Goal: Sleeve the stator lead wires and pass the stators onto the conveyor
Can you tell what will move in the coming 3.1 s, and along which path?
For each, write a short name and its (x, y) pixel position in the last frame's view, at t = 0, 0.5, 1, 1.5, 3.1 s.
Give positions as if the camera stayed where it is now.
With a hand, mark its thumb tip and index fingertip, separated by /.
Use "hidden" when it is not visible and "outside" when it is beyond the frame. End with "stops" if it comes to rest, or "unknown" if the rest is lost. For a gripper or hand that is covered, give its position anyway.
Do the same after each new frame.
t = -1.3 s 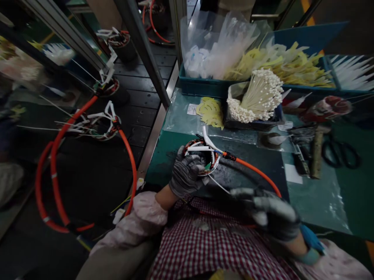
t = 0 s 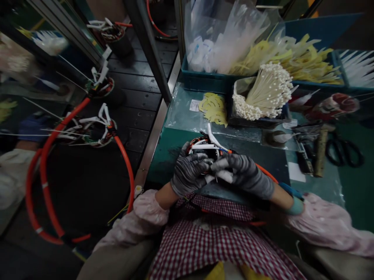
white cable tie: (214, 174) (217, 171) (220, 169) (226, 156) (228, 143)
left hand: (212, 173)/(211, 168) (212, 173)/(213, 167) (194, 167)/(204, 167) (198, 171)/(199, 166) (209, 172)/(204, 168)
right hand: (213, 172)/(210, 170) (202, 160)/(202, 163) (206, 149)/(205, 137) (226, 117)/(226, 106) (237, 202)/(223, 194)

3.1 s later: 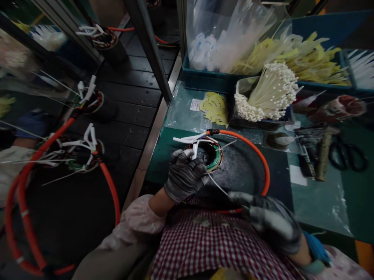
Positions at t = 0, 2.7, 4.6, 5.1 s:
stator with orange cable and white sleeves: (206, 154) (205, 154) (226, 166) (232, 161)
small white glue bottle: (284, 141) (307, 148) (249, 186) (252, 176)
white cable tie: (228, 144) (226, 143) hidden (246, 168)
white cable tie: (217, 184) (208, 178) (230, 203) (239, 198)
left hand: (208, 174)/(203, 169) (206, 145)/(201, 132) (234, 168)/(231, 150) (249, 152)/(243, 145)
right hand: (236, 205)/(222, 197) (284, 150)/(288, 150) (238, 185)/(234, 180) unknown

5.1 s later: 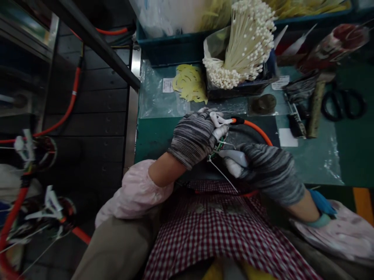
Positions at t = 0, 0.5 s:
small white glue bottle: (234, 151) (237, 141)
white cable tie: (224, 176) (230, 168)
left hand: (227, 127)/(223, 120) (228, 116)/(220, 115)

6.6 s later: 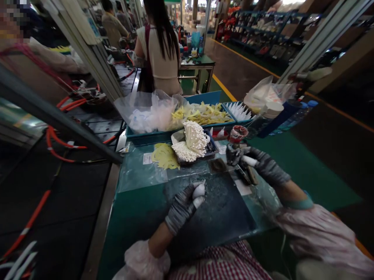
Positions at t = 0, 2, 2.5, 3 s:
small white glue bottle: (199, 191) hidden (221, 161) hidden
gray rag: (235, 154) (220, 180) (244, 175) (242, 175)
right hand: (239, 156)/(235, 155) (219, 175)/(219, 177) (249, 169)/(247, 179) (246, 171)/(243, 178)

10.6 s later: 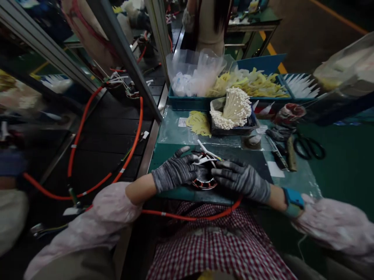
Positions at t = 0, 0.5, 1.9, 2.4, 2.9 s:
curved yellow insulation piece: hidden hidden (197, 128) (191, 112) (213, 184)
left hand: (194, 179)/(196, 179) (229, 184)/(235, 180) (197, 131)/(193, 130) (190, 124)/(189, 123) (201, 186)/(209, 183)
right hand: (221, 180)/(214, 182) (240, 190)/(236, 190) (217, 184)/(212, 177) (233, 173)/(227, 166) (245, 161)/(233, 164)

